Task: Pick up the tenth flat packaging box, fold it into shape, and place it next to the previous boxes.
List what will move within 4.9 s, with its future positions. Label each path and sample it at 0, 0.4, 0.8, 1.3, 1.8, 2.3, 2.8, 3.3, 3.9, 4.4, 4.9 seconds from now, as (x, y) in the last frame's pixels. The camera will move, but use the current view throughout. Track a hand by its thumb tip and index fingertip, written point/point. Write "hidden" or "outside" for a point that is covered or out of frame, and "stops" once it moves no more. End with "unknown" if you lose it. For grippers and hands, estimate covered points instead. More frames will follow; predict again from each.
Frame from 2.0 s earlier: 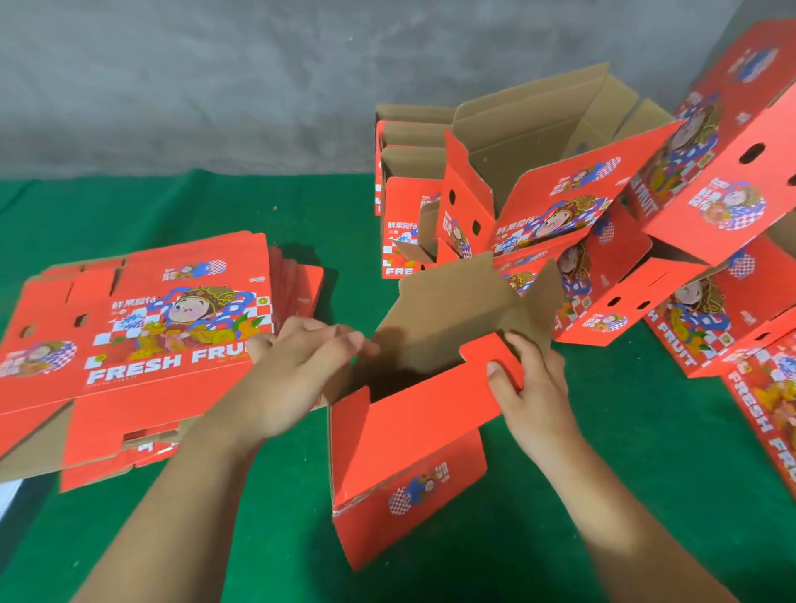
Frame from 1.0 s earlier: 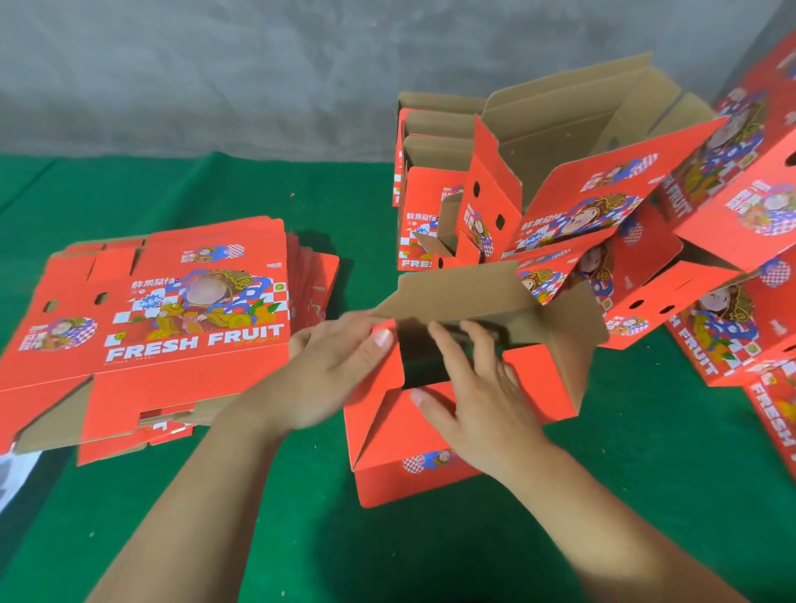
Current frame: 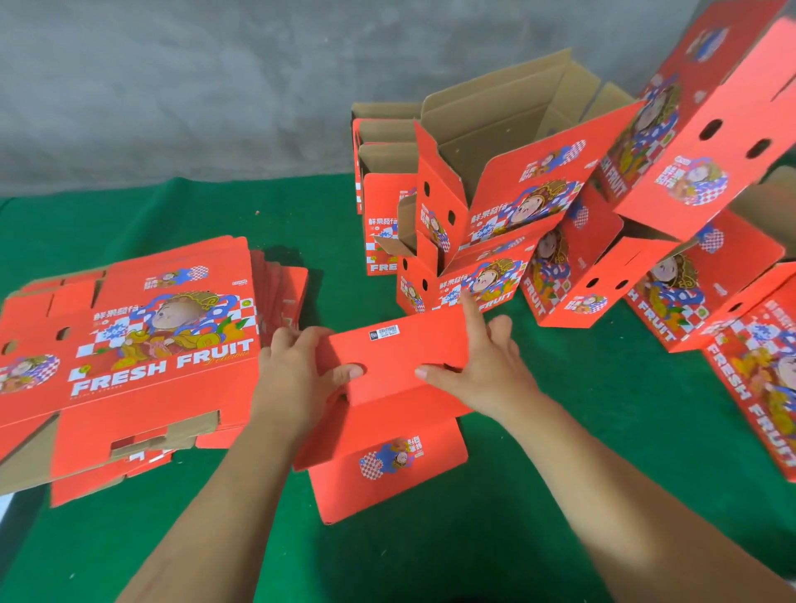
red Fresh Fruit cardboard box: (388, 398) (384, 404) (435, 405) (473, 428) (533, 414) (559, 401) (563, 385) (558, 372) (545, 366) (540, 369) (564, 353)
left hand: (363, 365)/(330, 334) (336, 348)/(313, 338) (344, 384)/(339, 353) (343, 358)/(380, 372) (460, 388)/(445, 366) (462, 377)/(443, 366) (462, 356)/(405, 320) (491, 356)/(472, 352) (480, 354)/(472, 347) (452, 337)/(417, 328) (421, 324)/(446, 332)
right hand: (418, 369)/(467, 292) (411, 376)/(466, 308) (529, 323)/(503, 349) (549, 385)/(558, 342) (592, 361)/(578, 360) (527, 417)/(524, 372) (581, 365)/(568, 367) (551, 378)/(545, 360) (516, 369)/(524, 358) (582, 320)/(599, 284) (673, 278)/(622, 300)

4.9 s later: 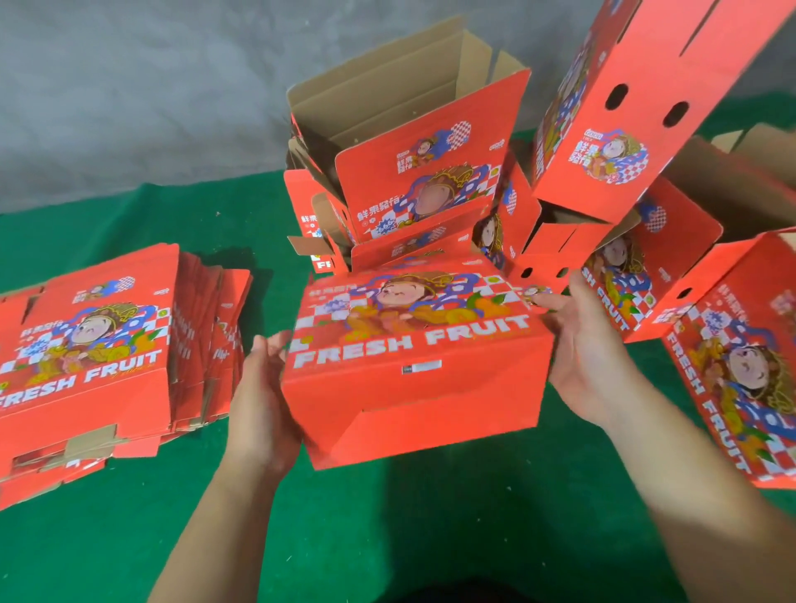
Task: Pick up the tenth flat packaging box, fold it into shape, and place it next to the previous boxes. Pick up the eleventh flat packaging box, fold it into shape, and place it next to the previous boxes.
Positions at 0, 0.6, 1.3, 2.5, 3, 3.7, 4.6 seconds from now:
red Fresh Fruit cardboard box: (420, 361) (464, 376) (553, 377) outside outside hidden hidden
red Fresh Fruit cardboard box: (77, 361) (77, 361) (77, 361) (77, 361) (77, 361) (77, 361) (44, 369)
left hand: (274, 334)/(315, 339) (399, 396)/(359, 337) (533, 359)/(526, 345) outside (690, 278)/(705, 273) (374, 314)/(384, 309) (151, 401)/(149, 368)
right hand: (553, 271)/(517, 295) (525, 369)/(549, 341) (580, 350)/(592, 313) outside (686, 267)/(747, 205) (376, 332)/(373, 273) (150, 384)/(156, 386)

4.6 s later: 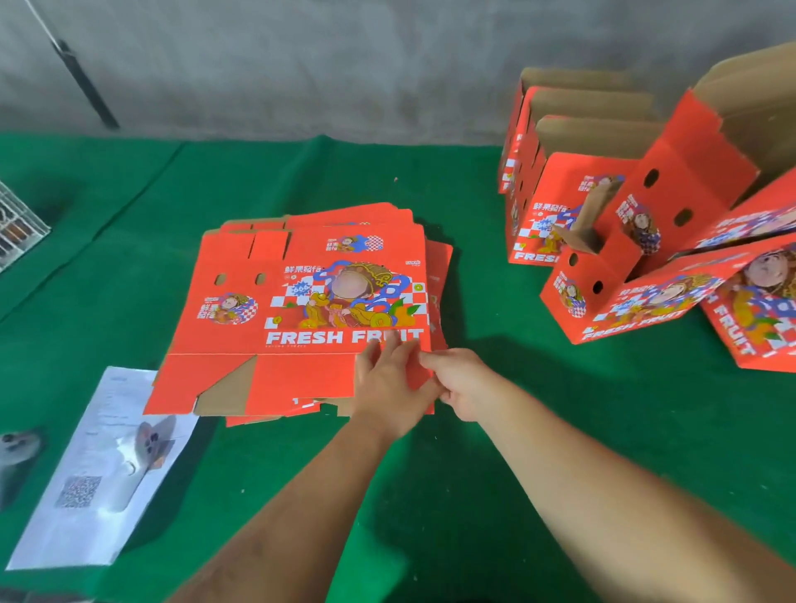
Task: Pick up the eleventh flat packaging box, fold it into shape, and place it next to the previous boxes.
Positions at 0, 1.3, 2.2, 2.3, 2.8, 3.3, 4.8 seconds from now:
red Fresh Fruit cardboard box: (305, 311) (536, 379) (592, 377) (612, 377) (618, 377) (647, 445) (649, 424)
left hand: (435, 376)/(414, 337) (580, 409)/(620, 414) (549, 346)/(543, 363) (587, 393)/(577, 405) (591, 481)/(517, 436) (614, 333)/(633, 329) (672, 403)/(656, 383)
right hand: (416, 354)/(414, 356) (686, 402)/(682, 373) outside outside outside outside outside

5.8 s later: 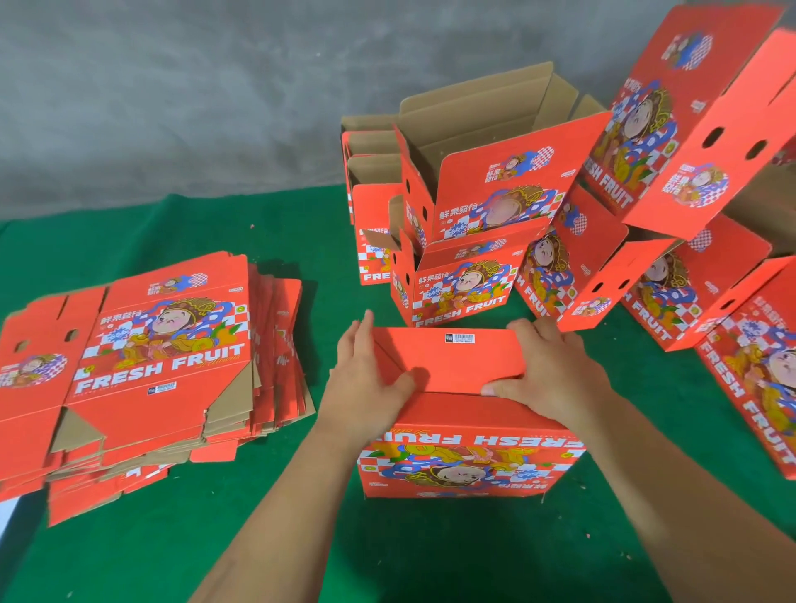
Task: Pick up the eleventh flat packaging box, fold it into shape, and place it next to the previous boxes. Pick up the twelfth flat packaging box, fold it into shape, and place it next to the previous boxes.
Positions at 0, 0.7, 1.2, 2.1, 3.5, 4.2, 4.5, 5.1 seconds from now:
red Fresh Fruit cardboard box: (460, 410) (475, 322) (444, 280) (342, 253) (374, 209) (443, 171) (448, 163) (448, 163)
red Fresh Fruit cardboard box: (498, 162) (498, 162) (498, 162) (499, 149) (359, 74) stops
left hand: (421, 370)/(371, 310) (361, 330)/(338, 280) (383, 293)/(369, 286) (301, 283)/(286, 277) (309, 205)/(290, 205) (379, 240)/(372, 226) (354, 290)/(353, 270) (235, 403)/(235, 385)
right hand: (480, 391)/(509, 331) (575, 331)/(554, 310) (541, 324)/(531, 257) (468, 196)/(464, 112) (438, 191)/(452, 155) (428, 255)/(424, 223) (364, 310)/(351, 277) (237, 390)/(238, 393)

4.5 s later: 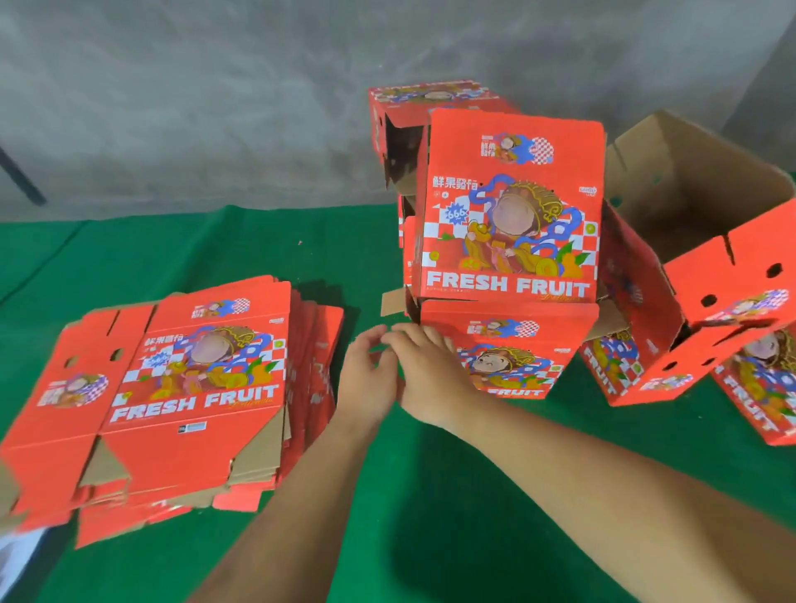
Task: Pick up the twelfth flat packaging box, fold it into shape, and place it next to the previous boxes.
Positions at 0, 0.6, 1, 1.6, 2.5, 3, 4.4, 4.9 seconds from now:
red Fresh Fruit cardboard box: (162, 385) (155, 398) (230, 372) (338, 350) (419, 357) (498, 369) (492, 427) (542, 410)
left hand: (387, 356)/(387, 331) (249, 471)/(252, 450) (294, 453)/(267, 412) (349, 434)/(352, 404) (439, 471)/(435, 429) (542, 435)/(556, 417) (425, 418)/(413, 369) (605, 564)/(533, 476)
right hand: (396, 380)/(384, 340) (252, 458)/(253, 460) (361, 401)/(350, 385) (484, 390)/(473, 359) (533, 451)/(521, 411) (619, 420)/(592, 387) (613, 430)/(593, 361) (519, 509)/(560, 410)

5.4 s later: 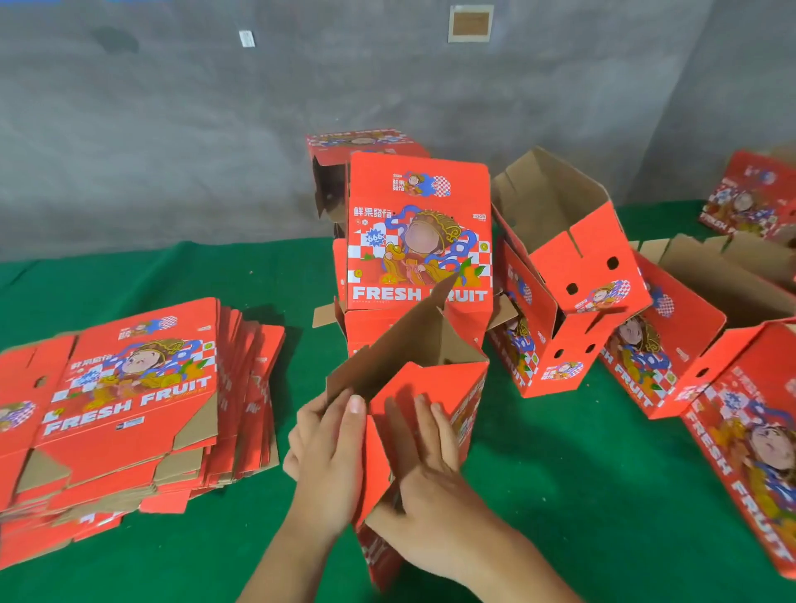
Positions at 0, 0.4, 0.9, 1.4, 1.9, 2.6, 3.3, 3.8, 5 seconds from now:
red Fresh Fruit cardboard box: (410, 398) (358, 400) (343, 417) (345, 428) (360, 412) (345, 431) (320, 439) (336, 448) (335, 433)
left hand: (357, 403)/(375, 386) (295, 377)/(330, 369) (308, 390)/(338, 382) (305, 410)/(339, 386) (319, 469)/(313, 407) (176, 375)/(188, 356) (208, 426)/(220, 382) (248, 415)/(233, 384) (235, 416)/(243, 392)
right hand: (362, 499)/(392, 394) (320, 511)/(393, 385) (308, 505)/(368, 385) (346, 449)/(384, 378) (437, 405)/(443, 374) (475, 388)/(450, 371) (398, 431)/(418, 352) (432, 417)/(434, 367) (379, 422)/(405, 372)

